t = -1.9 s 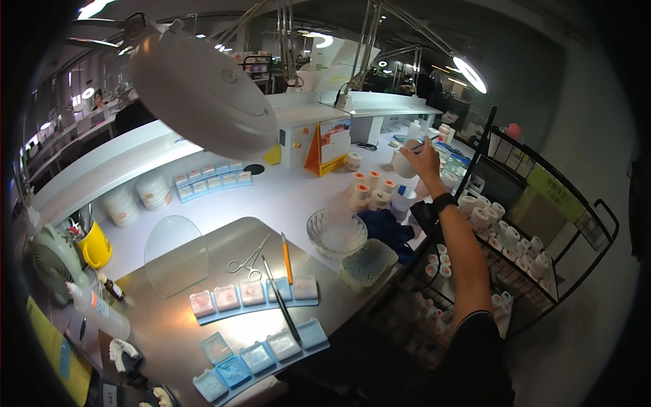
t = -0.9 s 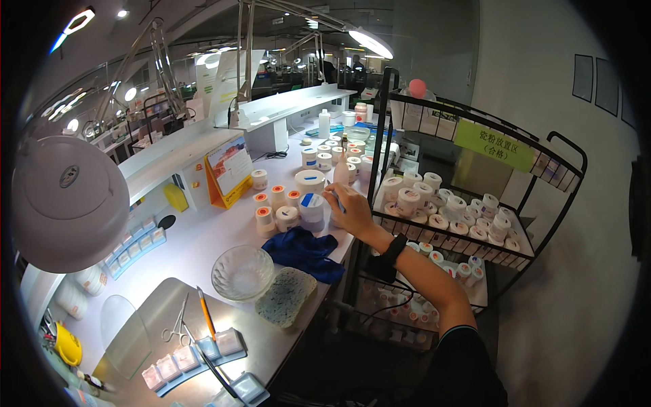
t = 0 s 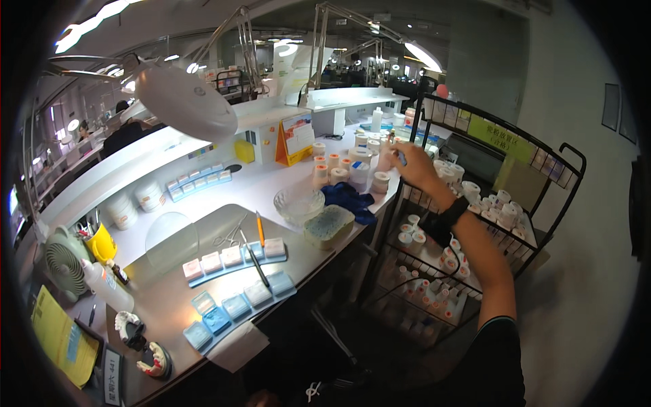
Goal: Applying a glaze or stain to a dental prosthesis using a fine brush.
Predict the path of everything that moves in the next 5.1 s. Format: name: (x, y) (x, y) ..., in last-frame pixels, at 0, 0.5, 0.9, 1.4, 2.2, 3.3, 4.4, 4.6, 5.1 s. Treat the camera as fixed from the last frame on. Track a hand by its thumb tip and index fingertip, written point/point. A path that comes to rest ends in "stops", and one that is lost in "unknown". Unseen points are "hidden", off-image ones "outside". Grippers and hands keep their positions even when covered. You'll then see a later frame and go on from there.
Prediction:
small white flip-top jar of blue powder: hidden hidden hidden hidden (394, 141) (391, 303) (302, 361) (262, 372) (237, 379)
blue-handled spatula: (400, 156) hidden hidden hidden hidden (419, 277) (326, 324) (285, 298) (257, 361)
left hand: (264, 395)/(265, 388) (264, 385)/(250, 382) (277, 296)/(262, 297) (288, 264)/(272, 269) (284, 274)/(266, 279) (335, 394)/(343, 370) (330, 360)/(301, 344) (294, 375)/(254, 357) (258, 381)/(219, 374)
right hand: (385, 154)/(391, 148) (343, 82)/(352, 88) (383, 110)/(377, 119) (384, 141)/(387, 139) (389, 139)/(392, 133) (410, 307)/(381, 285) (297, 323)/(278, 325) (267, 302)/(248, 293) (248, 368)/(248, 360)

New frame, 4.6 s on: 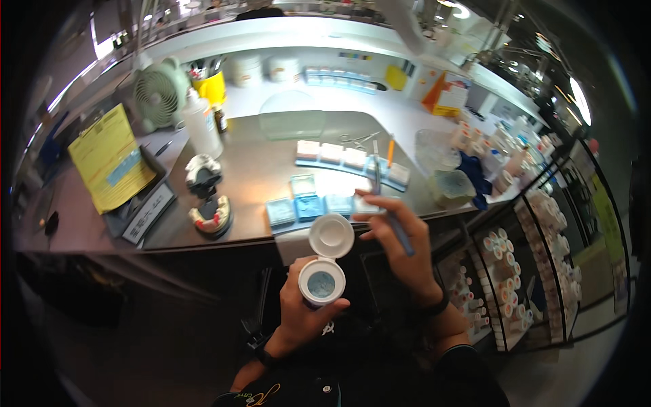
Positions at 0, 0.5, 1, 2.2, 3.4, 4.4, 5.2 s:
small white flip-top jar of blue powder: (321, 283) (286, 277) (294, 276) (298, 266) (301, 266) (296, 263) (303, 261)
blue-handled spatula: (397, 226) (327, 271) (331, 256) (342, 223) (341, 245) (340, 222) (345, 241)
left hand: (352, 303)/(323, 265) (305, 289)/(272, 263) (314, 283)/(279, 256) (319, 268)/(295, 248) (323, 273)/(297, 252) (318, 269)/(290, 252) (324, 269)/(296, 251)
right hand: (377, 220)/(364, 201) (313, 273)/(319, 265) (324, 255)/(326, 256) (333, 227)/(334, 220) (332, 242)/(332, 246) (333, 223)/(335, 216) (338, 235)/(337, 241)

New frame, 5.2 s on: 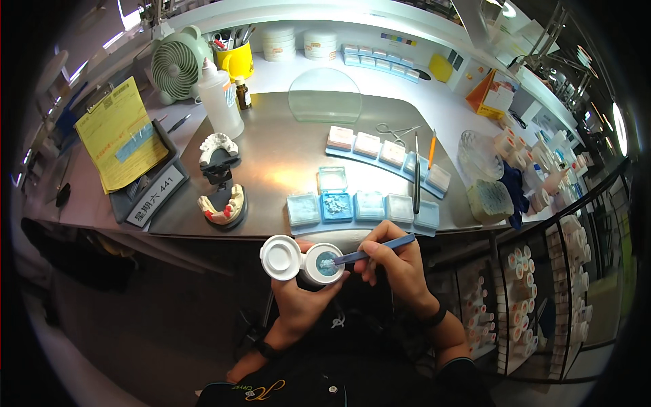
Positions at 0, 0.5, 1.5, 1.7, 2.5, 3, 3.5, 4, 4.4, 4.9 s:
small white flip-top jar of blue powder: (323, 264) (315, 265) (332, 267) (334, 268) (335, 262) (369, 283) (536, 243) (525, 193) hidden hidden
blue-handled spatula: (374, 249) (375, 221) (369, 277) (381, 269) (390, 255) (439, 277) (524, 342) (517, 365) (516, 324) (440, 263)
left hand: (345, 274)/(318, 252) (339, 272)/(310, 253) (354, 273)/(324, 255) (356, 272)/(326, 256) (357, 267)/(330, 254) (390, 292)/(367, 271) (537, 257)/(546, 239) (529, 210)/(530, 187) (519, 254)/(525, 232) (238, 242)/(168, 205)
right hand: (367, 242)/(365, 248) (368, 220)/(369, 216) (363, 281)/(363, 272) (371, 273)/(371, 267) (383, 261)/(382, 256) (444, 269)/(439, 273) (528, 340)/(525, 340) (523, 363)/(520, 363) (524, 319)/(519, 320) (454, 256)/(447, 259)

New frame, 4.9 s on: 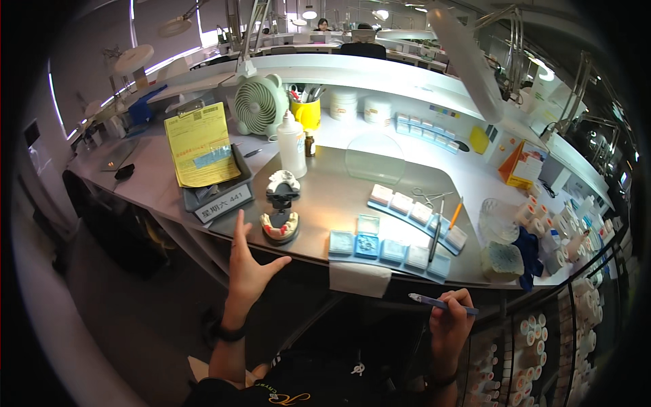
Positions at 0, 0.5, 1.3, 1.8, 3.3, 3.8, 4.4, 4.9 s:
blue-handled spatula: (444, 304) (426, 291) (439, 298) (441, 293) (396, 269) (386, 271) stops
dental model on black articulator: (281, 208) (277, 203) (252, 185) stops
translucent squeeze bottle: (292, 146) (292, 146) (292, 146) (293, 142) (323, 195) (332, 182) (337, 180) (338, 180)
left hand: (284, 257)/(238, 211) (291, 241)/(258, 196) (270, 217)/(231, 181) (316, 149)/(271, 136) (342, 215)/(361, 205) (352, 209)/(366, 202) stops
right hand: (455, 299)/(450, 303) (435, 284)/(431, 289) (451, 289)/(447, 295) (451, 287)/(448, 291) (388, 267)/(393, 263) (381, 270)/(385, 264) stops

